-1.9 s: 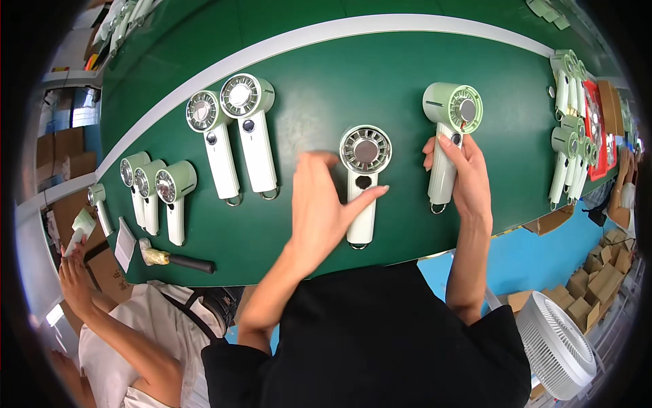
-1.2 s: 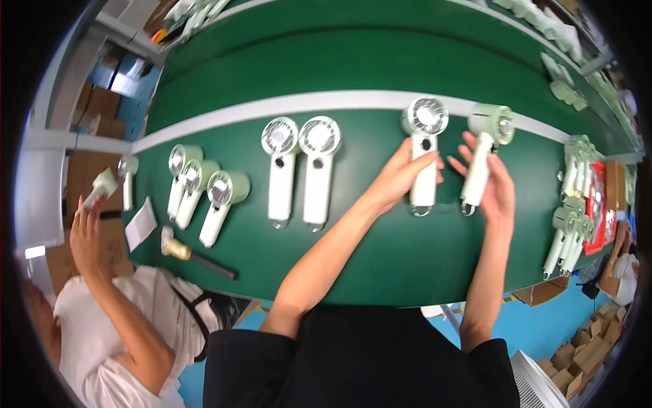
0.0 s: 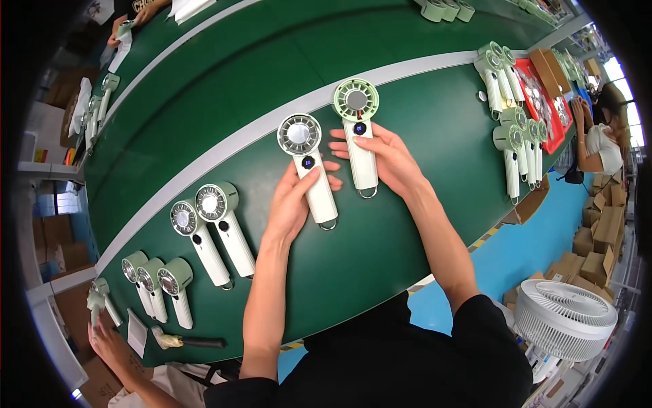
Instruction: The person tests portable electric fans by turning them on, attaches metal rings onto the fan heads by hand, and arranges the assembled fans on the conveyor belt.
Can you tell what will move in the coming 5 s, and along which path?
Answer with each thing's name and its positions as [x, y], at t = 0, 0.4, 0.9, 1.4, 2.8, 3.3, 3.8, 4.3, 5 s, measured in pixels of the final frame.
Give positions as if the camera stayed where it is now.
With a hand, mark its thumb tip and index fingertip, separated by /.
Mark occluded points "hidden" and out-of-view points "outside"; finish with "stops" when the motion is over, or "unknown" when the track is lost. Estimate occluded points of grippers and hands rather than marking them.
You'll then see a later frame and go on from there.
white and green handheld fan with silver ring: [309, 166] [308, 164] [307, 164] [310, 166] [309, 165] [309, 165] [312, 165] [313, 162] [323, 165]
white and green handheld fan: [360, 133] [358, 134] [359, 136] [360, 137] [361, 134] [364, 132] [400, 123] [514, 62] [565, 71]
left hand: [317, 167]/[321, 152] [314, 163]/[321, 149] [313, 163]/[319, 151] [317, 164]/[321, 151] [315, 165]/[320, 154] [315, 165]/[319, 154] [318, 164]/[322, 152] [317, 159]/[322, 149] [329, 161]/[336, 154]
right hand: [358, 136]/[344, 124] [357, 135]/[343, 126] [358, 137]/[344, 128] [358, 138]/[344, 130] [359, 136]/[345, 128] [362, 134]/[349, 125] [382, 128]/[396, 119] [488, 80]/[507, 69] [550, 100]/[553, 67]

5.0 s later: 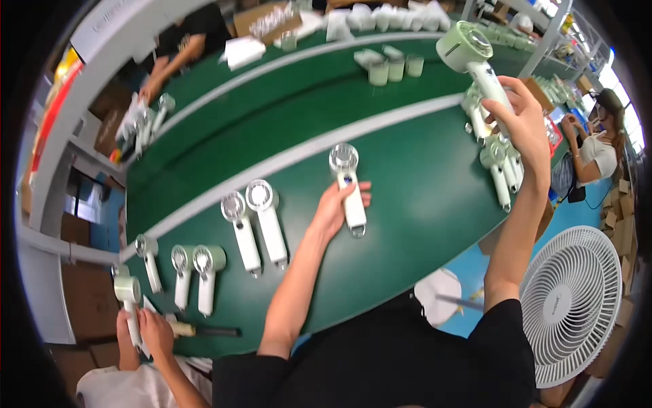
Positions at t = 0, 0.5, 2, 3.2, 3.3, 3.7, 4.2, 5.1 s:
white and green handheld fan with silver ring: [348, 185] [351, 189] [330, 184] [348, 181] [348, 182] [335, 174] stops
white and green handheld fan: [485, 78] [450, 164] [342, 292] [357, 290] stops
white and green handheld fan: [390, 65] [390, 65] [390, 65] [362, 82] [363, 82] [402, 150] [396, 165] [404, 165]
white and green handheld fan: [373, 67] [373, 67] [373, 67] [359, 92] [359, 94] [412, 171] [410, 185] [420, 183]
left hand: [353, 183]/[358, 180] [356, 185]/[360, 184] [342, 179]/[324, 184] [350, 174]/[338, 188] [349, 173]/[336, 185] [359, 157]/[358, 160] [119, 333]/[126, 332] [143, 342]/[130, 292]
right hand: [485, 101]/[490, 82] [455, 188]/[464, 167] [378, 288]/[359, 269] [336, 89]/[349, 85] [338, 89]/[351, 85] [418, 181]/[407, 161] [430, 191]/[417, 179] [497, 234]/[518, 156]

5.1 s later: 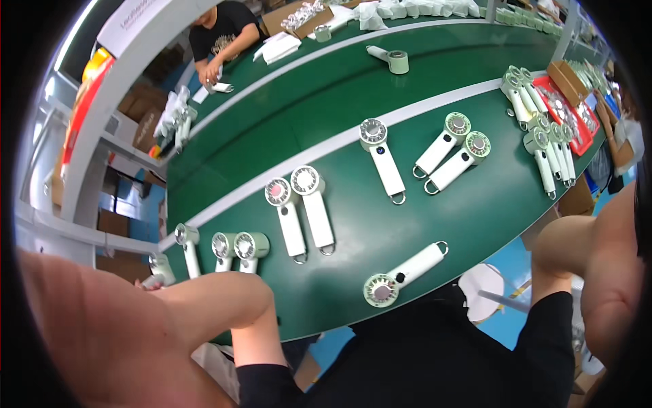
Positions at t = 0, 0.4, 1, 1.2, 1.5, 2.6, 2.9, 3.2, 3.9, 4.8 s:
white and green handheld fan: [444, 143] [444, 143] [444, 143] [444, 143] [444, 143] [451, 134] [439, 128] [434, 140] [416, 149] [416, 148]
white and green handheld fan: [459, 161] [459, 161] [459, 161] [459, 161] [459, 161] [475, 156] [482, 143] [468, 129] [453, 139] [450, 140]

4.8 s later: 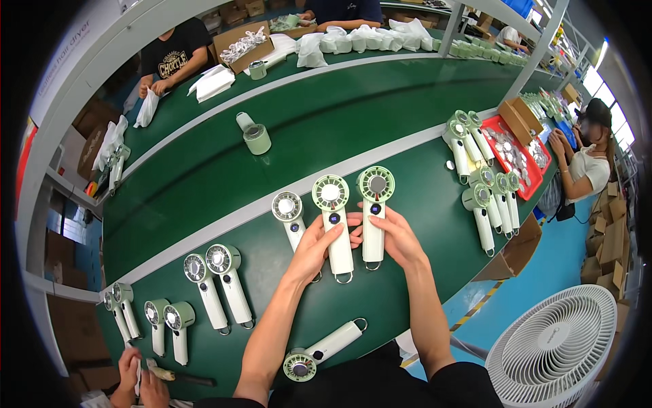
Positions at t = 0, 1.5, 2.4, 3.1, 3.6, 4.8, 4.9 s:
white and green handheld fan with silver ring: [294, 228] [294, 228] [294, 228] [294, 228] [294, 228] [295, 262] [295, 261]
white and green handheld fan: [335, 222] [338, 224] [339, 224] [348, 219] [345, 217] stops
left hand: [341, 224]/[346, 210] [344, 224]/[350, 216] [345, 223]/[350, 215] [360, 220]/[352, 217] [344, 215]/[351, 216] [312, 265]/[283, 234] [313, 265]/[284, 233]
right hand: [372, 216]/[361, 205] [373, 215]/[361, 207] [373, 214]/[362, 205] [377, 216]/[392, 204] [346, 240]/[357, 216] [306, 258]/[300, 238] [306, 258]/[300, 238]

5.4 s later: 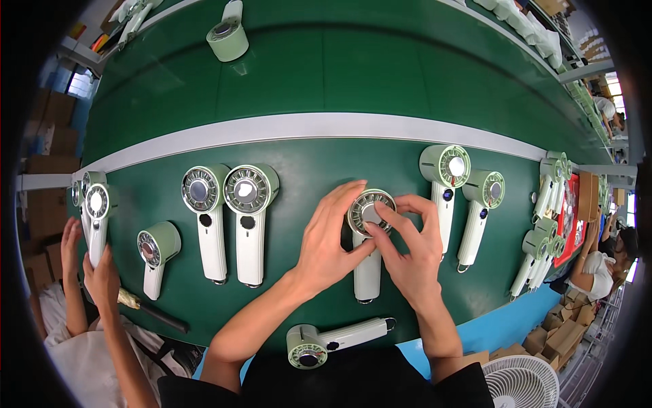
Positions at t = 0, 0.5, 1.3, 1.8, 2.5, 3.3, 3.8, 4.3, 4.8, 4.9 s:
white and green handheld fan with silver ring: [368, 242] [368, 243] [368, 243] [372, 238] [401, 220] [361, 228] [357, 221] [350, 232] [378, 261] [374, 260]
white and green handheld fan: [228, 34] [228, 34] [228, 34] [228, 34] [187, 37] [513, 275] [485, 269] [490, 266] [497, 276] [497, 276]
left hand: [371, 235]/[363, 186] [370, 238]/[360, 186] [378, 228]/[362, 183] [389, 221]/[365, 172] [397, 235]/[395, 194] [382, 214]/[368, 166] [377, 211]/[363, 161] [367, 217]/[354, 168] [379, 271]/[405, 213] [376, 275]/[404, 218]
right hand: [371, 227]/[380, 205] [366, 242]/[369, 210] [371, 241]/[375, 210] [421, 157]/[427, 154] [177, 67]/[207, 36] [479, 277]/[513, 274] [457, 287]/[490, 275] [466, 283]/[498, 273] [374, 276]/[417, 200] [373, 277]/[411, 197]

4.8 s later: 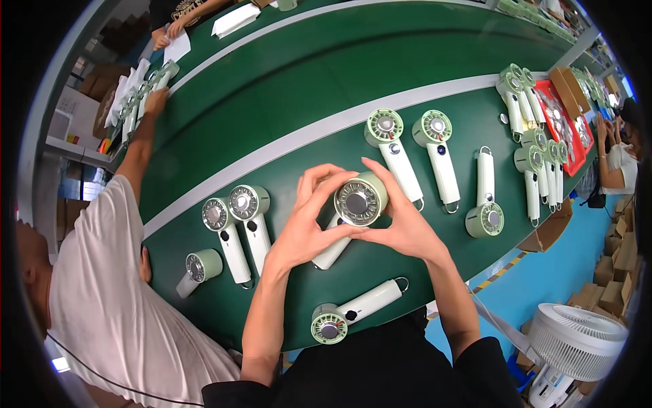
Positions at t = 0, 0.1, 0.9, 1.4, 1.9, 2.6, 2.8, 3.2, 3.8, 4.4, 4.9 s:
white and green handheld fan with silver ring: [346, 218] [342, 218] [354, 207] [353, 201] [359, 187] [363, 193] [345, 209] [353, 203] [370, 221] stops
left hand: [358, 230]/[351, 174] [356, 234]/[351, 177] [347, 184]/[336, 154] [359, 192]/[340, 161] [368, 187]/[338, 159] [371, 160]/[350, 136] [342, 173]/[344, 159] [350, 170]/[342, 154] [372, 180]/[361, 157] stops
right hand: [354, 235]/[364, 163] [353, 235]/[357, 162] [349, 217]/[338, 201] [346, 216]/[342, 197] [349, 212]/[351, 186] [352, 197]/[351, 186] [340, 211]/[333, 200] [353, 164]/[360, 160] [351, 150]/[366, 158] [351, 145]/[369, 156] [351, 144]/[370, 160]

